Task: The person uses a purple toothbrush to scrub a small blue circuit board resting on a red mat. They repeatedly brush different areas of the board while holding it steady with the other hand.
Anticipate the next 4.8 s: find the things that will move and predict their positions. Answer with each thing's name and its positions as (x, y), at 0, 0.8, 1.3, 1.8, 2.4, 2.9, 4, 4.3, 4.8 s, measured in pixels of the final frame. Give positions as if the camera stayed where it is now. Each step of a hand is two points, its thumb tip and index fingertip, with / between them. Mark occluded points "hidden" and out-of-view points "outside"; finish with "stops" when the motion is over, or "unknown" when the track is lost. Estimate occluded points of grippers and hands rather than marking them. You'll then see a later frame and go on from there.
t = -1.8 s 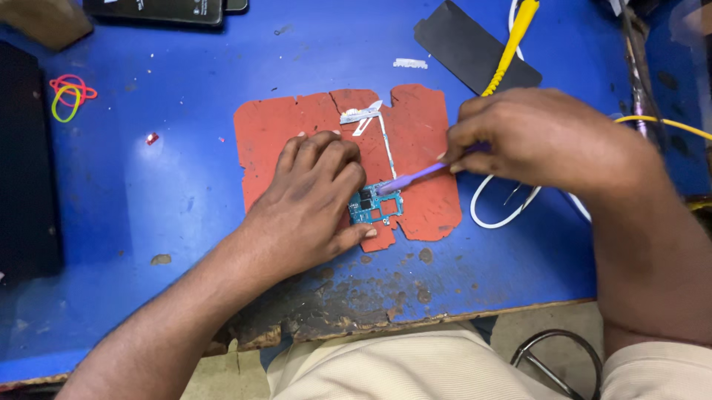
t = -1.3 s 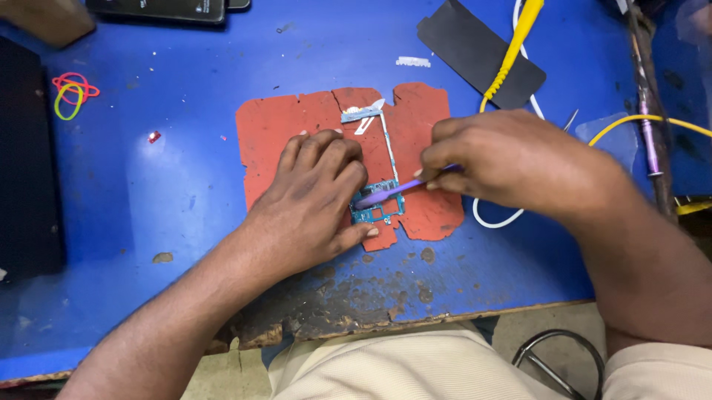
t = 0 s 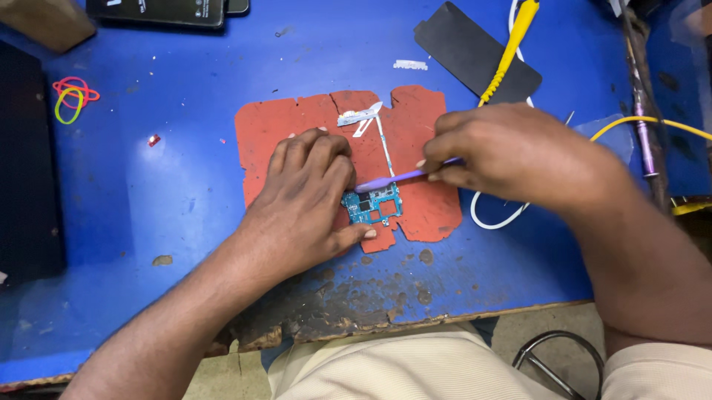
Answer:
purple toothbrush: (421, 172) (428, 170) (422, 171) (420, 174) (390, 187) (417, 174) (398, 192) (412, 188) (409, 199)
right hand: (447, 175)/(437, 159) (446, 182)/(428, 168) (444, 179)/(432, 161) (447, 185)/(428, 171) (428, 194)/(411, 180) (427, 187)/(416, 173) (431, 199)/(411, 187) (429, 203)/(419, 188) (437, 210)/(422, 196)

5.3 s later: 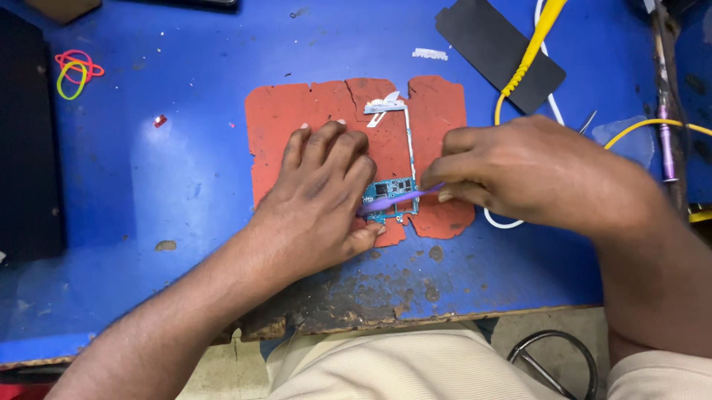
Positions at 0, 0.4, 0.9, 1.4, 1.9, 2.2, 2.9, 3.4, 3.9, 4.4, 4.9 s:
purple toothbrush: (421, 193) (404, 188) (442, 166) (422, 179) (414, 176) (421, 117) (353, 155) (330, 167) (327, 173) (343, 181) (344, 181)
left hand: (376, 234)/(363, 168) (371, 235)/(363, 172) (372, 231)/(362, 169) (372, 232)/(364, 168) (368, 230)/(359, 164) (362, 164)/(371, 114) (308, 158)/(327, 148) (306, 165)/(312, 163) (303, 165)/(309, 169) (302, 180)/(326, 177) (300, 174)/(326, 173)
right hand: (453, 201)/(430, 181) (450, 190)/(427, 179) (459, 181)/(443, 168) (451, 186)/(438, 171) (447, 182)/(435, 167) (444, 125)/(447, 110) (432, 112)/(442, 95) (424, 147)/(425, 130) (425, 179)/(411, 168) (429, 179)/(408, 174) (418, 193)/(407, 174)

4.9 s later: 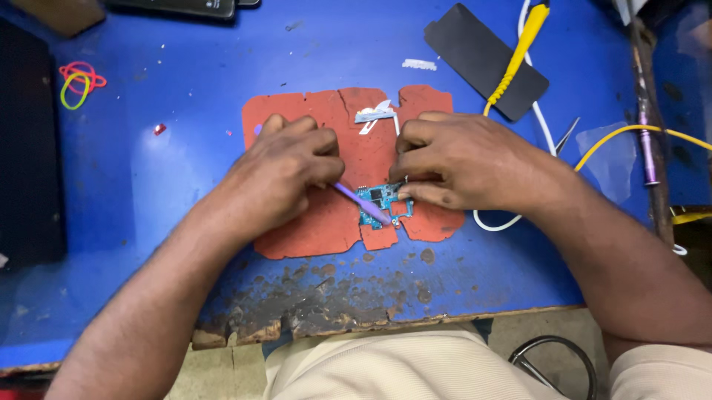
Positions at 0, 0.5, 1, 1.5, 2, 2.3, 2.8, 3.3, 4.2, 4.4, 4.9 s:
purple toothbrush: (338, 187) (340, 180) (332, 173) (358, 187) (360, 179) (352, 173) (360, 192) (350, 177) (351, 186) (351, 187) (366, 200)
left hand: (296, 180)/(320, 179) (311, 180)/(331, 173) (307, 173)/(322, 173) (319, 194)/(339, 184) (330, 188)/(339, 180) (312, 194)/(333, 178) (317, 202)/(344, 189) (306, 187)/(333, 175) (318, 194)/(336, 185) (318, 195)/(336, 188) (312, 209)/(351, 195)
right hand: (410, 198)/(399, 179) (419, 195)/(411, 184) (415, 188)/(410, 171) (416, 177)/(410, 166) (415, 177)/(411, 168) (416, 179)/(410, 168) (416, 179)/(409, 168) (412, 184)/(412, 170) (422, 179)/(414, 174) (415, 179)/(414, 174) (410, 183)/(419, 160)

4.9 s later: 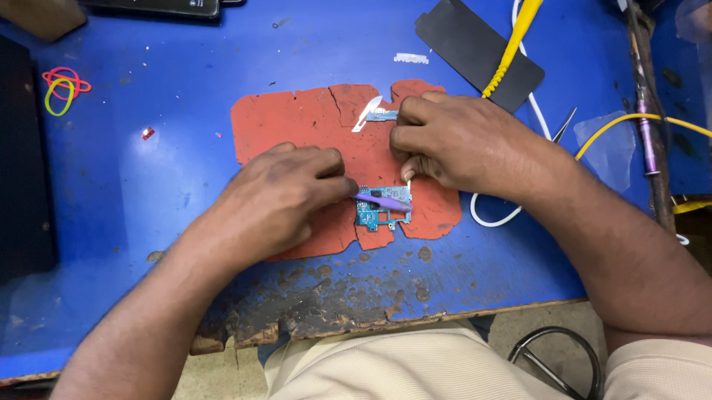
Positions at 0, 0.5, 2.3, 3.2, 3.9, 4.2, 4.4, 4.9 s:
left hand: (305, 207)/(345, 191) (304, 202)/(349, 183) (304, 217)/(346, 190) (327, 205)/(349, 189) (323, 207)/(350, 191) (320, 208)/(342, 195) (331, 216)/(342, 203) (316, 202)/(345, 188)
right hand: (405, 177)/(414, 154) (406, 180)/(415, 156) outside (430, 182)/(415, 172) (423, 185)/(414, 177) stops

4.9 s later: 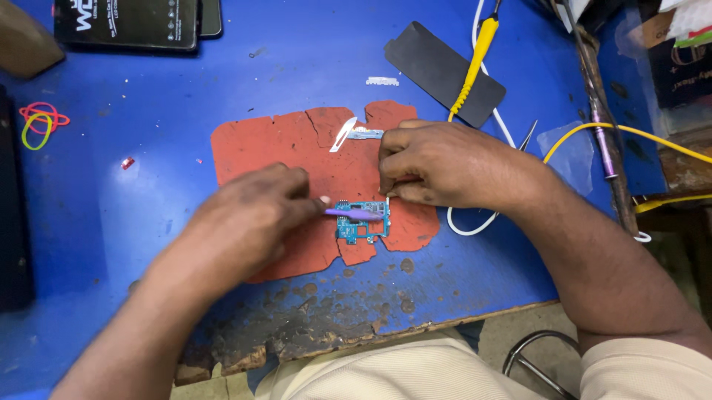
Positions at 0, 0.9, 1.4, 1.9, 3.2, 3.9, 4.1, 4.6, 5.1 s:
purple toothbrush: (332, 212) (344, 217) (326, 210) (329, 207) (325, 202) (329, 205) (344, 203) (332, 202) (331, 206)
left hand: (298, 221)/(325, 206) (305, 223)/(325, 209) (301, 216)/(320, 201) (302, 216)/(315, 203) (295, 213)/(318, 198) (311, 210)/(320, 198) (317, 213)/(328, 198) (304, 217)/(321, 196) (310, 216)/(325, 200)

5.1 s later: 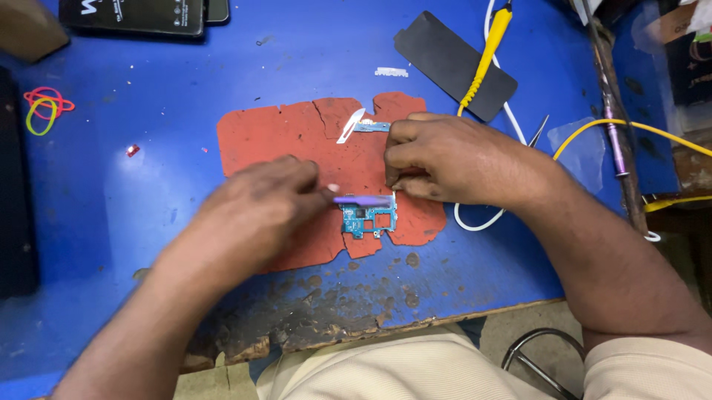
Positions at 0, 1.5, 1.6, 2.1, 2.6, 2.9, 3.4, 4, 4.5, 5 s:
purple toothbrush: (339, 200) (320, 221) (327, 221) (335, 219) (314, 206) (325, 206) (337, 210) (345, 200) (346, 203) (333, 208)
left hand: (318, 210)/(333, 194) (276, 226)/(305, 215) (279, 226)/(308, 211) (295, 225)/(310, 216) (293, 214)/(307, 206) (304, 211)/(317, 203) (304, 213)/(317, 204) (304, 217)/(319, 204) (308, 222)/(326, 205) (305, 215)/(324, 199)

